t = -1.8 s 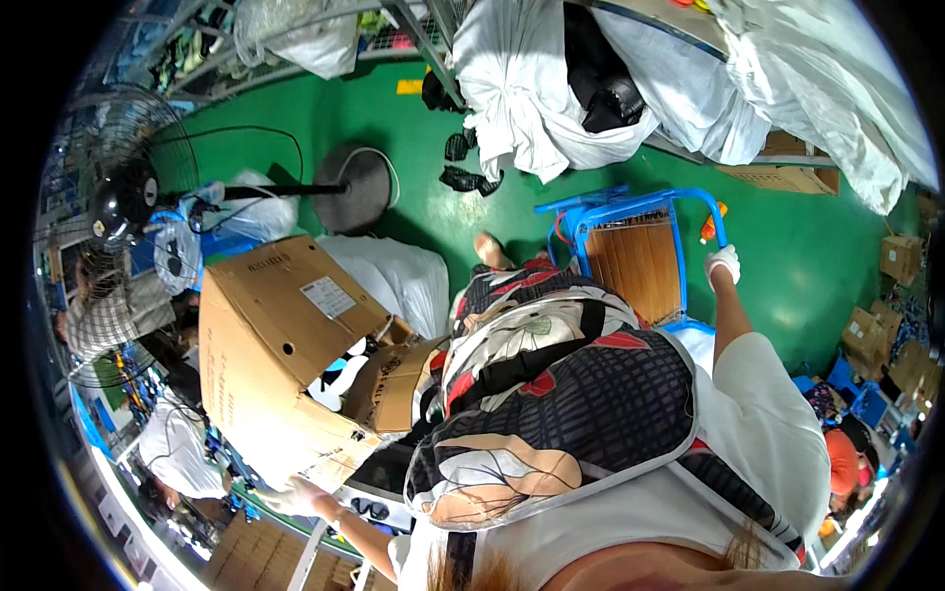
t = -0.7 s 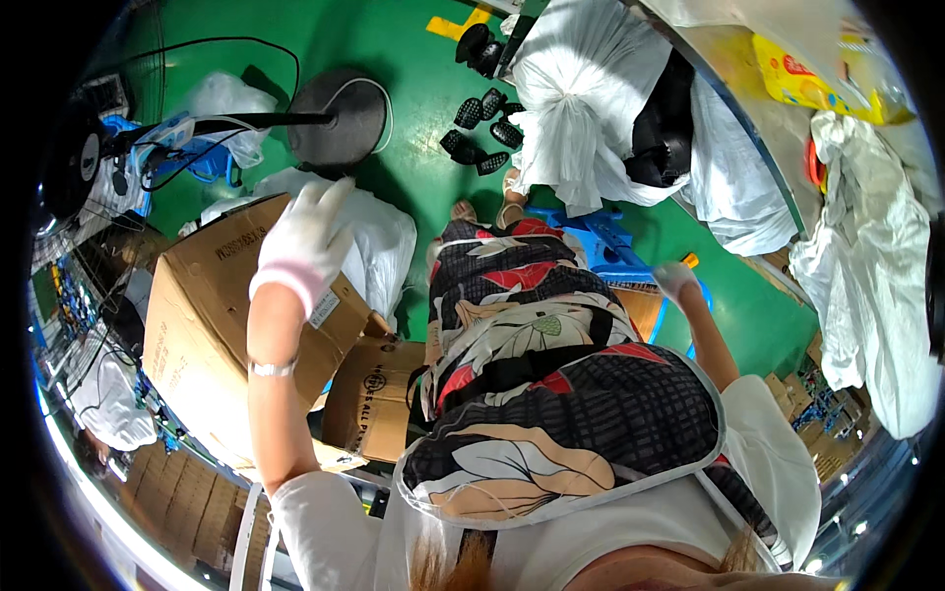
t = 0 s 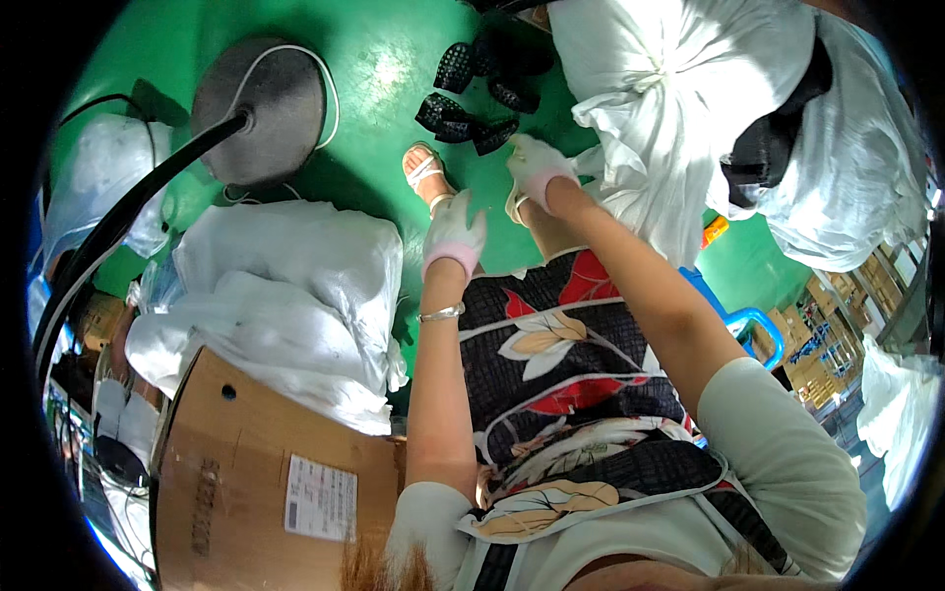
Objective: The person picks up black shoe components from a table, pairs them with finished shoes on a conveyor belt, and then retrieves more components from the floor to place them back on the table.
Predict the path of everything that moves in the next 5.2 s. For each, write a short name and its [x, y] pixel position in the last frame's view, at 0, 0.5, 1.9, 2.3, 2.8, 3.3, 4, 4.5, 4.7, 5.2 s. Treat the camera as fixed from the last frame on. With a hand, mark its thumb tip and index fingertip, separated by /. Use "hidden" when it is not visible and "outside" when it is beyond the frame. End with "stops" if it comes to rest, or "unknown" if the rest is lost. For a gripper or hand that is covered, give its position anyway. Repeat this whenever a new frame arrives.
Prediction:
black perforated shoe insert: [455, 66] [455, 66] [455, 66] [455, 66] [455, 66] [455, 66] [453, 61] [452, 57] [460, 70] [451, 121]
black perforated shoe insert: [490, 53] [490, 53] [490, 53] [490, 53] [490, 53] [490, 53] [490, 53] [490, 53] [487, 47] [501, 111]
left hand: [478, 208]/[463, 192] [467, 162]/[455, 152] outside outside [414, 1]/outside [415, 5]/outside [360, 95]/[317, 83] [475, 83]/[461, 64] [467, 82]/[460, 73] [448, 145]/[454, 128]
right hand: [513, 159]/[514, 139] [531, 124]/[535, 115] outside outside [435, 7]/outside outside [425, 52]/[447, 29] [511, 51]/[516, 45] [507, 59]/[515, 57] [519, 91]/[506, 109]

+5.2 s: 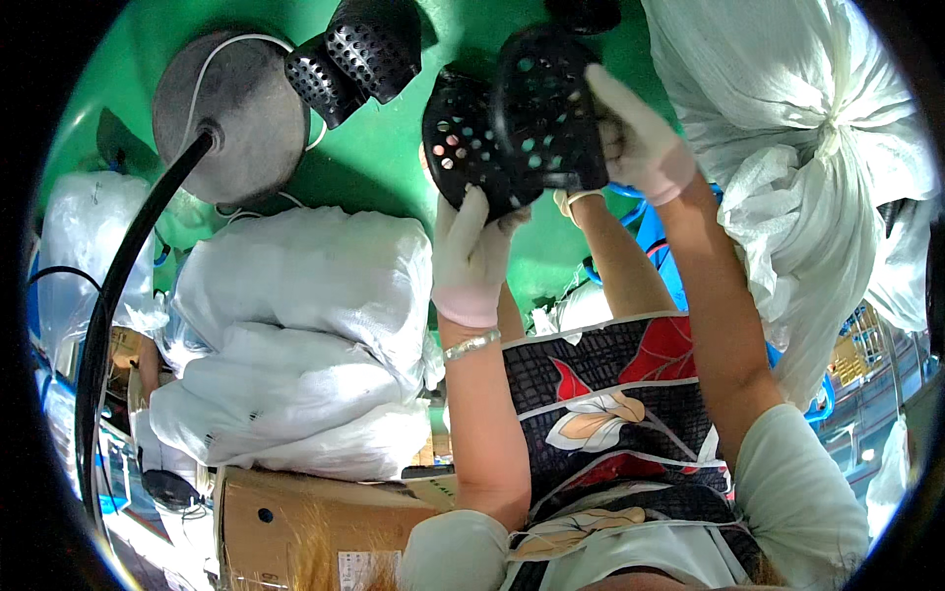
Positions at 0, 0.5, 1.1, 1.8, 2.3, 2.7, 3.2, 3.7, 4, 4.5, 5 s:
black perforated shoe insert: [467, 140] [454, 156] [364, 123] hidden hidden hidden hidden hidden hidden hidden hidden
black perforated shoe insert: [548, 111] [463, 134] [334, 72] hidden hidden hidden hidden hidden hidden hidden hidden
black perforated shoe insert: [456, 96] [456, 96] [456, 96] [456, 96] [456, 96] [456, 96] [480, 130] [558, 217] [508, 177] [424, 169] [456, 168]
black perforated shoe insert: [485, 111] [485, 111] [485, 111] [485, 111] [485, 111] [512, 131] [484, 127] [561, 217] [509, 176] [426, 167] [459, 164]
black perforated shoe insert: [531, 103] [531, 103] [531, 103] [531, 103] [531, 103] [531, 103] [531, 103] [531, 103] [547, 118] [518, 156] [466, 149]
left hand: [465, 182]/[474, 143] [462, 162]/[455, 133] [379, 154]/[344, 156] [346, 111]/[291, 125] [544, 178]/[489, 144] [483, 175]/[441, 157] [497, 188]/[456, 153] [540, 235]/[529, 192] [513, 176]/[496, 173] [401, 165]/[406, 155] [427, 151]/[444, 128]
right hand: [575, 78]/[555, 104] [491, 126]/[468, 91] [329, 106]/[339, 95] [484, 53]/[494, 44] [497, 107]/[491, 74] [511, 113]/[513, 108] [491, 117]/[482, 94] [517, 210]/[509, 209] [532, 143]/[536, 133] [541, 120]/[491, 81] [458, 112]/[446, 92]

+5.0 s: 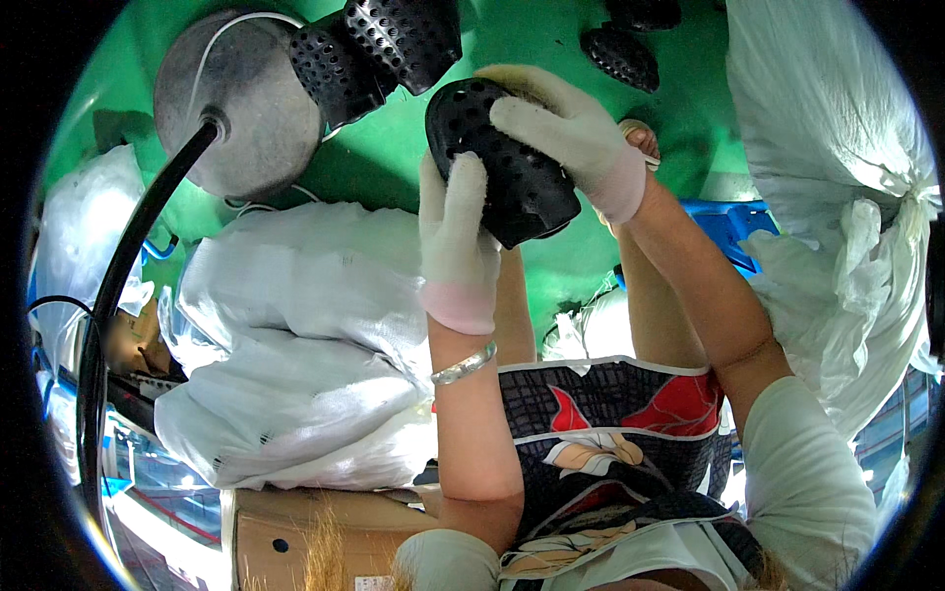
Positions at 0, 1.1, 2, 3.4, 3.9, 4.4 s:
black perforated shoe insert: [487, 174] [410, 165] [341, 147] hidden hidden hidden
black perforated shoe insert: [492, 168] [431, 153] [358, 144] hidden hidden hidden
black perforated shoe insert: [503, 157] [421, 148] [440, 67] hidden hidden hidden
black perforated shoe insert: [644, 13] [644, 13] [644, 13] [630, 7] [581, 21] [539, 80]
left hand: [452, 153]/[474, 123] [409, 173]/[420, 123] [364, 179]/[347, 129] [337, 98]/[278, 101] [560, 44]/outside [528, 72]/[522, 59]
right hand: [494, 107]/[478, 80] [413, 83]/[413, 93] outside/[452, 8] [653, 6]/[662, 15] [612, 37]/[599, 15] [613, 79]/[640, 37]

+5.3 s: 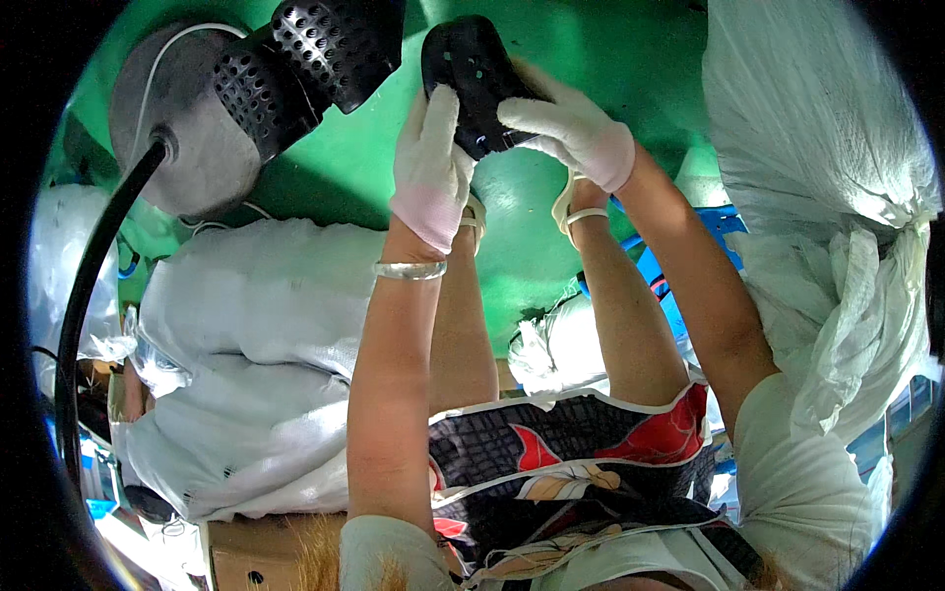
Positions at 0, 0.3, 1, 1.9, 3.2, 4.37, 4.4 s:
shorter stack of black shoe inserts: [266, 96] [266, 96] [266, 95] [289, 88] [356, 165] outside outside
taller stack of black shoe inserts: [340, 47] [340, 47] [322, 27] [373, 49] [456, 122] outside outside
black perforated shoe insert: [480, 81] [440, 79] hidden hidden hidden hidden hidden
black perforated shoe insert: [467, 96] [360, 120] hidden hidden hidden hidden hidden
left hand: [456, 100]/[467, 80] [352, 148]/[363, 121] [233, 125]/[217, 101] [254, 52]/[267, 51] [386, 155]/[382, 122] outside outside
right hand: [503, 108]/[485, 68] [473, 103]/[447, 33] [306, 82]/outside outside [484, 32]/[455, 41] outside outside

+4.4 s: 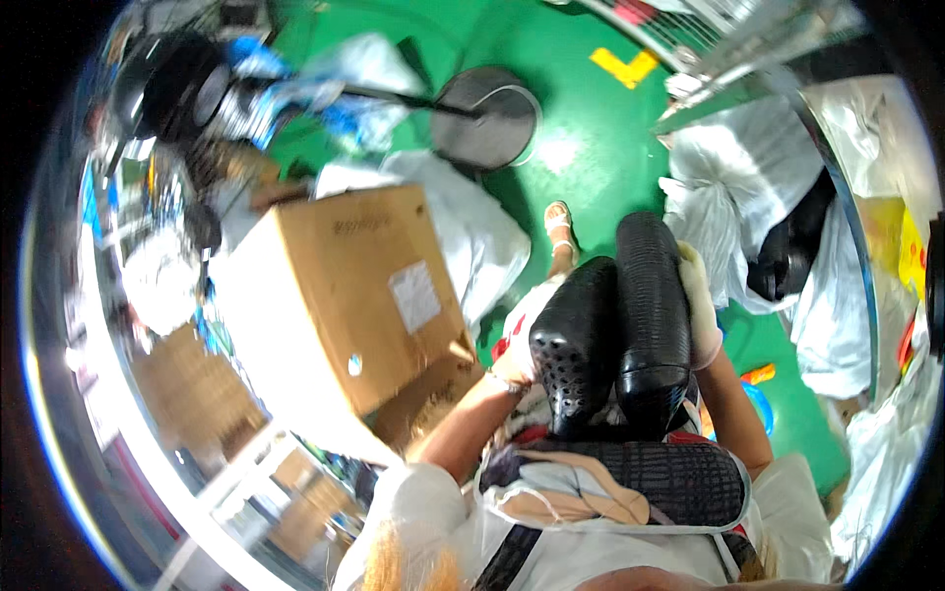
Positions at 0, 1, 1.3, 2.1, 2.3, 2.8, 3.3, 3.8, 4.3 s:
shorter stack of black shoe inserts: [574, 347] [477, 418] [444, 466] [443, 529] [455, 502] [410, 480] [354, 453] [351, 434] [356, 423]
taller stack of black shoe inserts: [653, 322] [446, 392] [412, 410] [411, 496] [415, 488] [370, 468] [327, 437] [332, 411] [339, 397]
left hand: [591, 315]/[591, 297] [426, 428]/[403, 393] [405, 475]/[368, 457] [416, 538]/[405, 522] [429, 512]/[420, 498] [386, 482]/[381, 475] [340, 455]/[336, 455] [344, 444]/[338, 439] [348, 440]/[344, 425]
right hand: [682, 263]/[666, 241] [390, 352]/[377, 347] [347, 395]/[339, 382] [368, 497]/[373, 488] [378, 487]/[387, 482] [341, 458]/[347, 459] [309, 428]/[315, 436] [319, 408]/[324, 410] [320, 392]/[329, 395]

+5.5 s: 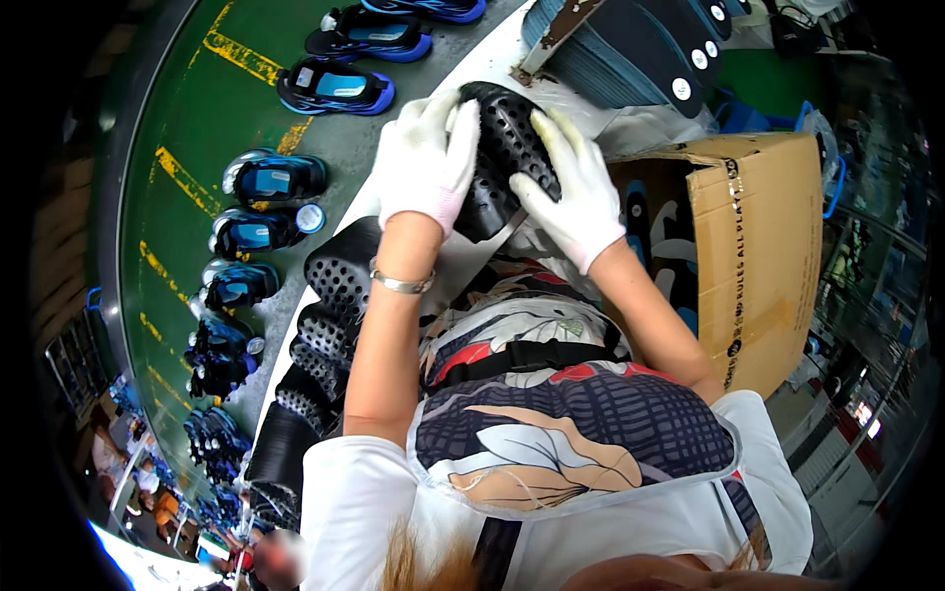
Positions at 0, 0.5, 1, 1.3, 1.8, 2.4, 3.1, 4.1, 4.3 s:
taller stack of black shoe inserts: [514, 140] [518, 114] stops
pair of black and blue sneakers: [222, 362] [222, 362] [222, 362] [222, 362] [237, 318] [258, 241] [239, 266] stops
black perforated shoe insert: hidden hidden hidden hidden hidden hidden [498, 165] [280, 396] [260, 379]
left hand: [474, 109]/[461, 104] [444, 153]/[397, 119] [235, 361]/[226, 367] [229, 364]/[219, 377] [232, 331]/[222, 330] [254, 245]/[252, 247] [251, 323]/[240, 310] [219, 395]/[241, 343] [218, 381]/[226, 348]
right hand: [519, 182]/[542, 117] [529, 171]/[563, 105] [569, 233]/[582, 191] [584, 301]/[590, 276] [547, 312]/[556, 301] [533, 296]/[538, 289] [549, 212]/[529, 168] [308, 403]/[268, 374] [267, 396]/[268, 355]

